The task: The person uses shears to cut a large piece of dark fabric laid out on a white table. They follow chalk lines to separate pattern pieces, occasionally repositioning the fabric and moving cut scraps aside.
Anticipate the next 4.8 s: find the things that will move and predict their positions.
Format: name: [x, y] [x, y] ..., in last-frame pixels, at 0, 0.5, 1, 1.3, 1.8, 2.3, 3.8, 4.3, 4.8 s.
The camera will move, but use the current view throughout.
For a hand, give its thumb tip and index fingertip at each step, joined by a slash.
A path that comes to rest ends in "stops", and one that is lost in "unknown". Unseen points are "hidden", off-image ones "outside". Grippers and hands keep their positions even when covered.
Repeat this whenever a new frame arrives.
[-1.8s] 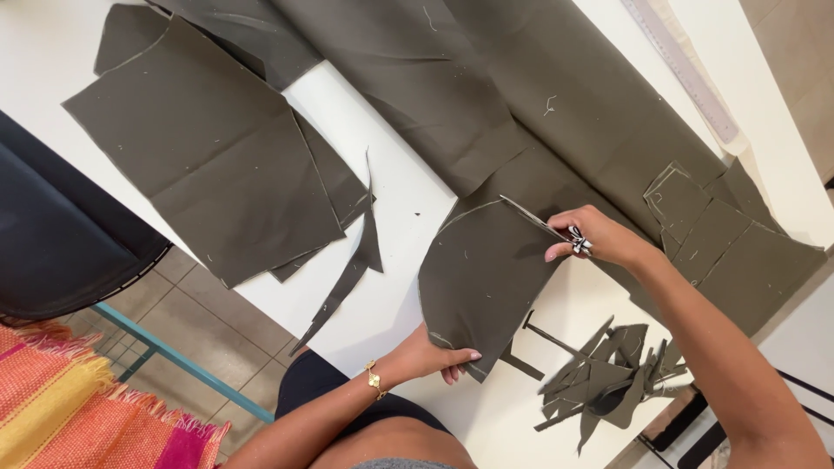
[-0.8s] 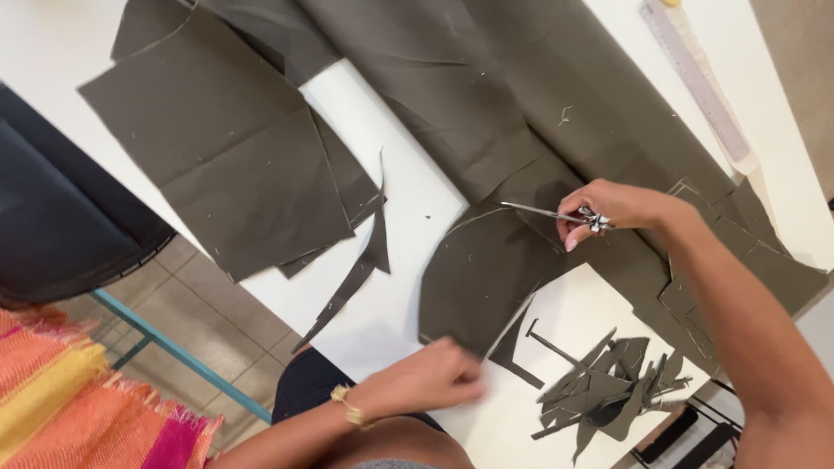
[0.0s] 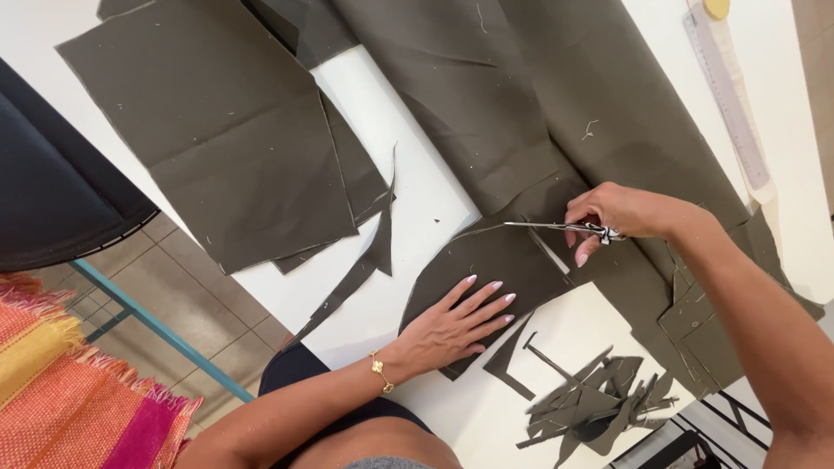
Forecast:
metal shears: [571, 228] [569, 229] [561, 230] [560, 227] [550, 226] [535, 230] [510, 237] [505, 243] [527, 232]
left hand: [485, 348]/[511, 316] [483, 351]/[512, 315] [481, 353]/[510, 317] [480, 353]/[509, 319] [479, 354]/[508, 318] [480, 354]/[509, 318] [478, 358]/[507, 324] stops
right hand: [576, 268]/[576, 247] [577, 266]/[597, 242] [566, 265]/[578, 247] [568, 264]/[589, 233] [560, 263]/[579, 232] [551, 265]/[570, 231] [528, 273]/[545, 236] [526, 277]/[538, 227] [536, 275]/[567, 237]

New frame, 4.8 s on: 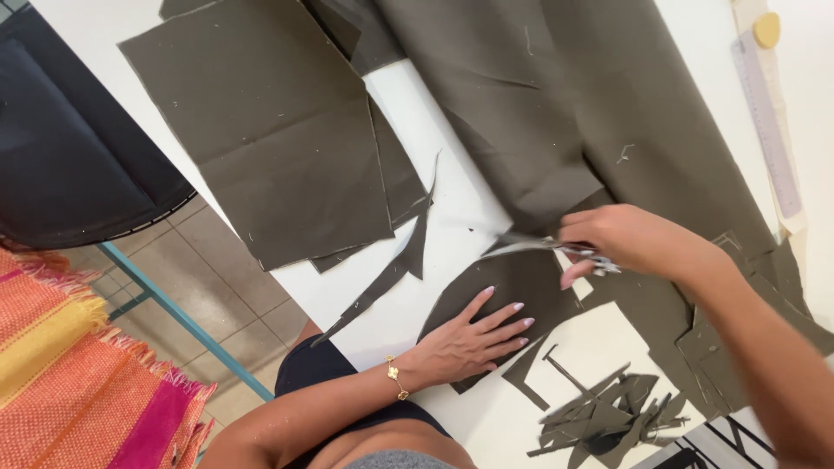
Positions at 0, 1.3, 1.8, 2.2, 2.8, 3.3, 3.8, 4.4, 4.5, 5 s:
metal shears: [558, 246] [497, 426] [470, 445] [482, 432] [473, 427] [482, 419] [490, 431] [508, 454] outside outside
dark fabric pattern piece with curved edge: [500, 302] [466, 349] [493, 335] [500, 337] [497, 334] [494, 337] [488, 343] [499, 376] [498, 389] [531, 463]
left hand: [496, 370]/[528, 340] [441, 373]/[440, 354] [477, 374]/[481, 382] [479, 378]/[483, 388] [485, 381]/[478, 390] [476, 390]/[461, 407] [456, 427]/[444, 435] [550, 401]/[548, 361] [541, 410]/[532, 377] outside/[535, 447]
right hand: [564, 289]/[598, 255] [479, 419]/[495, 407] [457, 442]/[454, 437] [462, 428]/[456, 430] [455, 422]/[448, 428] [468, 413]/[458, 418] [469, 426]/[464, 436] [477, 460]/[482, 461] outside outside

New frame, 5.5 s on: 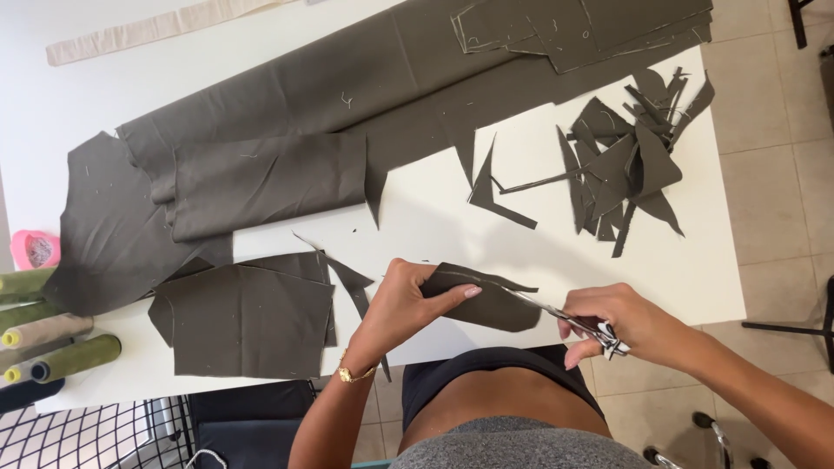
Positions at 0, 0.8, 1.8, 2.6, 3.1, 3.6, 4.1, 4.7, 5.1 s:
metal shears: [571, 320] [562, 322] [560, 322] [540, 317] [551, 321] [580, 285] [566, 273] [578, 281] [578, 281]
dark fabric pattern piece with curved edge: [485, 298] [490, 309] [497, 310] [497, 315] [509, 330] [287, 352] [233, 331] [244, 323] [244, 323]
long pointed fabric scrap: [354, 285] [354, 285] [354, 285] [354, 285] [354, 285] [354, 285] [354, 285] [401, 297] [525, 235]
L-shaped fabric scrap: [483, 197] [483, 197] [483, 197] [483, 197] [483, 197] [483, 197] [483, 197] [484, 194] [538, 207]
thin curved fabric trimming: hidden hidden hidden [495, 264] [495, 264] [495, 264] [495, 264] [419, 309] hidden
left hand: [476, 291]/[418, 302] [486, 300]/[441, 321] [480, 302]/[477, 298] [487, 305]/[476, 319] [502, 316]/[478, 332] [164, 403]/[176, 387] [299, 312]/[277, 303] [401, 300]/[395, 295] [527, 226]/[512, 229]
right hand: [562, 368]/[570, 341] [558, 368]/[569, 341] [544, 357]/[546, 326] [532, 357]/[530, 318] [534, 362]/[541, 331] [560, 302]/[577, 266] [572, 297]/[578, 257] [490, 232]/[493, 232] [548, 202]/[549, 205]

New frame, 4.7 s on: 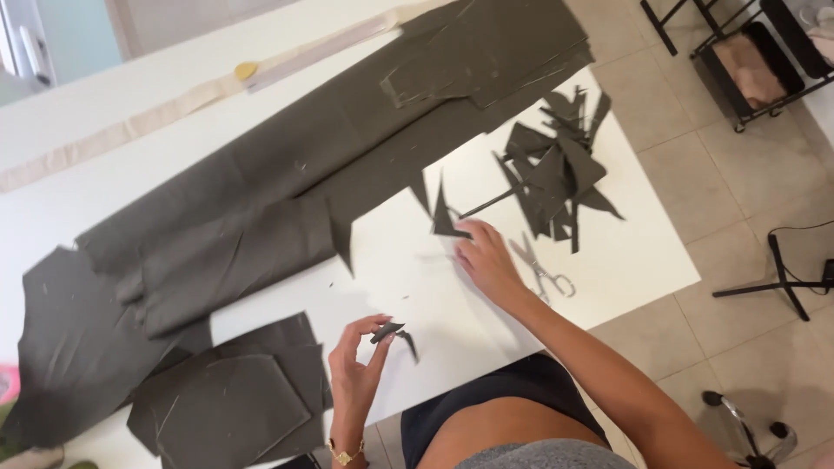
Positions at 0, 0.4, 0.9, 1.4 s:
long pointed fabric scrap: [390, 332] [487, 245] hidden hidden
L-shaped fabric scrap: [444, 221] [492, 222] hidden hidden
pile of dark fabric scraps: [555, 167] [555, 167] [556, 165] [541, 192]
left hand: [390, 336]/[384, 333] [488, 238]/[475, 244] [557, 198]/[529, 156] [540, 211]/[551, 204]
right hand: [459, 256]/[461, 255] [502, 216]/[503, 218] [577, 133]/[574, 92] [546, 201]/[537, 175]

